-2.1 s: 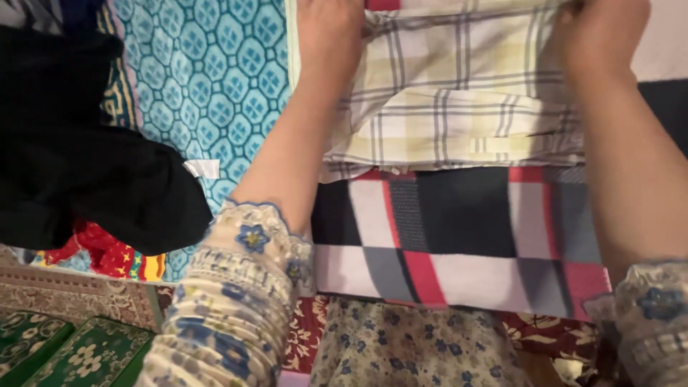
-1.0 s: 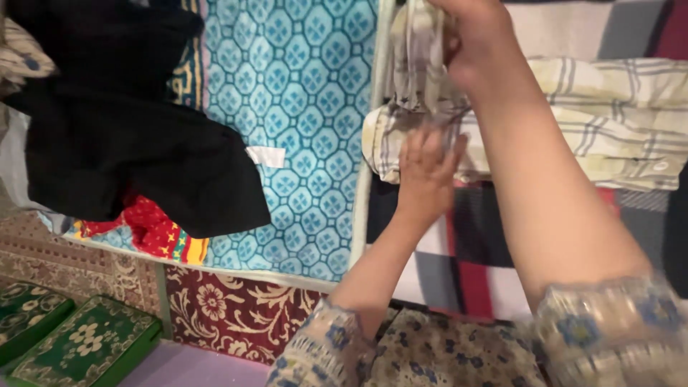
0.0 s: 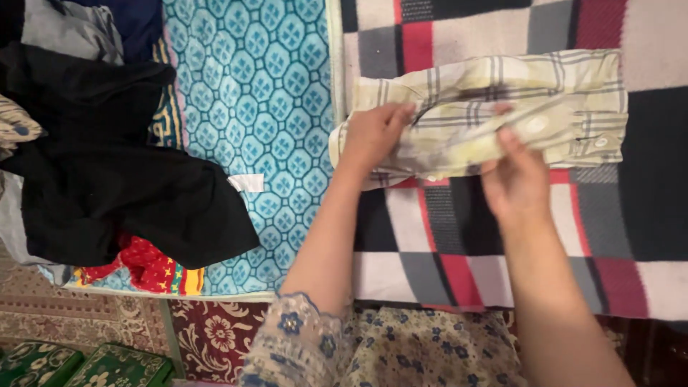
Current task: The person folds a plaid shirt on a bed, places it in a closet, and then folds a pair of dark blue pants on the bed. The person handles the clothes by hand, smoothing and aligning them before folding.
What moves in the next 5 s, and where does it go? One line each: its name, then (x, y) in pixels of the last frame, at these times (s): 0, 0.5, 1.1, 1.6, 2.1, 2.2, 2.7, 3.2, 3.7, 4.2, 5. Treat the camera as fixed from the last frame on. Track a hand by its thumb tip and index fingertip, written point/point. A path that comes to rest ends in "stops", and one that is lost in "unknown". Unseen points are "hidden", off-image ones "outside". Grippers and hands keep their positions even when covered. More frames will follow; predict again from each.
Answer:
yellow and white plaid shirt: (478, 116) (480, 120) (484, 118) (482, 118) (489, 112) (493, 114) (492, 119) (494, 118) (493, 115) (480, 120) (479, 119)
left hand: (409, 108)/(409, 114) (387, 113)/(386, 113) (391, 104)/(383, 107) (396, 96)/(379, 105) (393, 90)/(385, 102) (393, 90)/(384, 105) (389, 91)/(377, 102) (395, 84)/(378, 95) (376, 87)/(378, 89) (414, 123)/(381, 95) (424, 112)/(386, 72)
right hand: (501, 130)/(511, 116) (572, 106)/(584, 98) (602, 86)/(599, 102) (567, 75)/(586, 61) (440, 124)/(443, 138) (434, 124)/(437, 131) (454, 141)/(457, 158) (458, 146)/(455, 166) (441, 155)/(438, 160) (489, 122)/(529, 87) (542, 82)/(585, 44)

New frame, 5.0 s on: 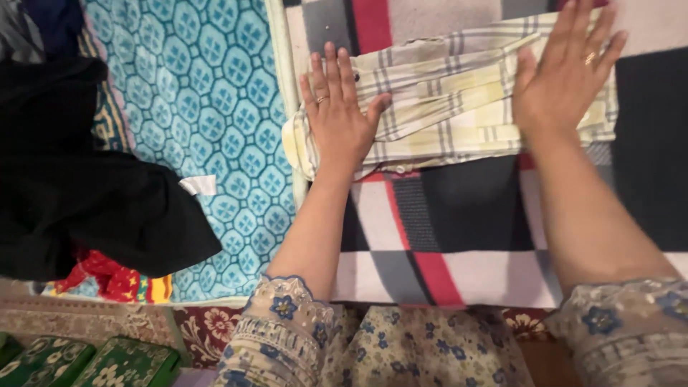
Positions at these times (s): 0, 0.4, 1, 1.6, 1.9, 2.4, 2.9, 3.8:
yellow and white plaid shirt: (451, 99) (451, 98) (452, 94) (444, 93) (449, 99) (448, 94) (459, 135) (468, 137)
left hand: (390, 95)/(343, 51) (372, 89)/(324, 44) (338, 93)/(338, 98) (404, 96)/(370, 52) (390, 91)/(354, 49) (371, 165)/(373, 128) (355, 189)/(369, 168) (341, 86)/(333, 94)
right hand: (523, 51)/(572, 0) (494, 70)/(507, 44) (380, 132)/(385, 133) (421, 105)/(451, 43) (530, 68)/(560, 19) (552, 88)/(604, 58) (565, 137)/(617, 105) (600, 68)/(604, 60)

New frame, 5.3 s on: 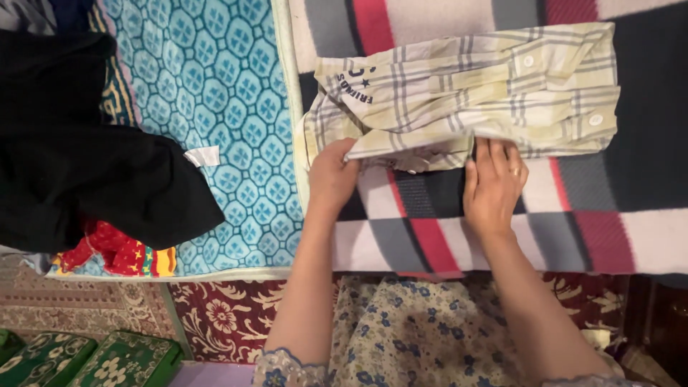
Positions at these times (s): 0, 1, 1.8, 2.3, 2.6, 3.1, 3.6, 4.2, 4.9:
yellow and white plaid shirt: (460, 99) (457, 105) (460, 112) (460, 110) (458, 110) (460, 107) (460, 112) (461, 114) (454, 118)
left hand: (355, 153)/(361, 144) (359, 163)/(353, 163) (387, 170)/(378, 148) (357, 180)/(359, 163) (358, 181)/(356, 156) (335, 177)/(347, 181) (393, 161)/(371, 147) (422, 95)/(389, 62) (418, 64)/(405, 73)
right hand: (470, 160)/(479, 136) (484, 162)/(492, 175) (509, 164)/(519, 154) (564, 147)/(599, 166) (576, 159)/(605, 133) (557, 163)/(550, 158) (475, 140)/(481, 118) (429, 89)/(444, 48) (560, 55)/(564, 38)

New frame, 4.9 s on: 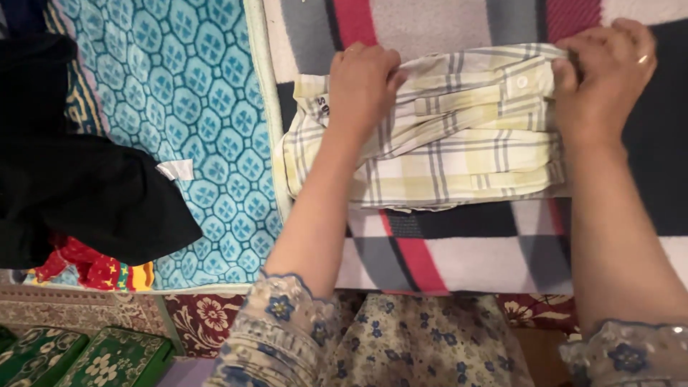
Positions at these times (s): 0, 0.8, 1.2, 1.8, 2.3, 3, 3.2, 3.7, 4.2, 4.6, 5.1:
yellow and white plaid shirt: (443, 129) (454, 125) (445, 123) (447, 124) (379, 130) (349, 157) (363, 150) (363, 142) (368, 135) (374, 136) (344, 133)
left hand: (404, 72)/(391, 81) (437, 111)/(406, 69) (497, 132)/(472, 81) (501, 134)/(476, 81) (390, 109)/(418, 88) (311, 134)/(347, 108) (311, 134)/(349, 109) (301, 192)/(288, 145) (353, 133)/(323, 100) (351, 129)/(320, 98) (410, 149)/(333, 96)
right hand: (557, 65)/(562, 46) (517, 69)/(573, 25) (546, 69)/(623, 51) (527, 107)/(610, 50) (397, 100)/(405, 64) (263, 202)/(284, 150) (315, 154)/(333, 100) (307, 147)/(327, 98) (365, 134)/(379, 80) (403, 110)/(461, 65) (390, 132)/(404, 131)

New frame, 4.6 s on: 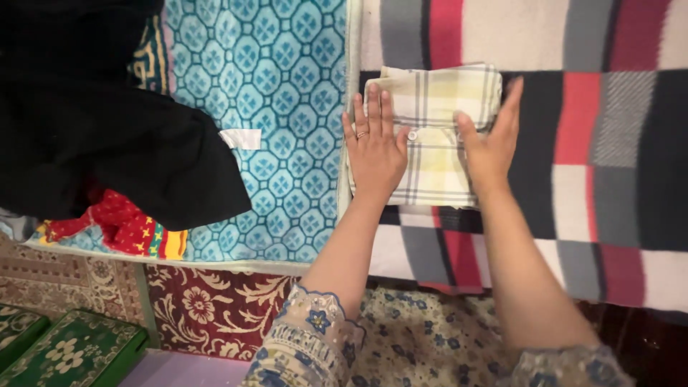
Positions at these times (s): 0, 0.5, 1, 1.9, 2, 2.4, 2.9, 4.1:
yellow and white plaid shirt: (428, 135) (427, 123) (444, 114) (441, 117) (442, 118) (440, 120) (442, 116) (436, 114)
left hand: (409, 126)/(385, 93) (525, 135)/(421, 88) (406, 162)/(411, 166) (380, 101)/(377, 105) (378, 104)/(372, 103) (383, 149)/(359, 138) (374, 150)/(383, 153) (413, 176)/(400, 141)
right hand: (456, 116)/(521, 82) (463, 129)/(475, 130) (423, 173)/(421, 169) (505, 98)/(508, 103) (509, 91)/(510, 100) (491, 152)/(507, 135) (410, 153)/(407, 148) (450, 182)/(461, 146)

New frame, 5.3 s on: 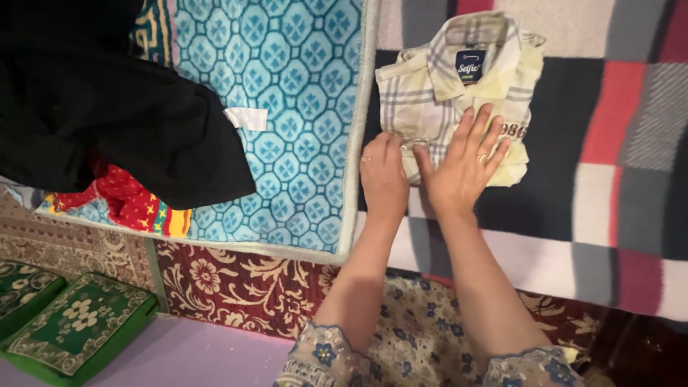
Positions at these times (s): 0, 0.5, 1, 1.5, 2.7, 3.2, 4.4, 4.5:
yellow and white plaid shirt: (458, 110) (456, 110) (456, 113) (437, 162) outside outside outside outside
left hand: (402, 148)/(402, 138) (427, 120)/(378, 115) (438, 144)/(411, 119) (415, 190)/(381, 150) outside outside outside outside
right hand: (414, 151)/(469, 111) (422, 154)/(478, 110) (508, 119)/(548, 103) (469, 154)/(486, 152) outside outside outside outside

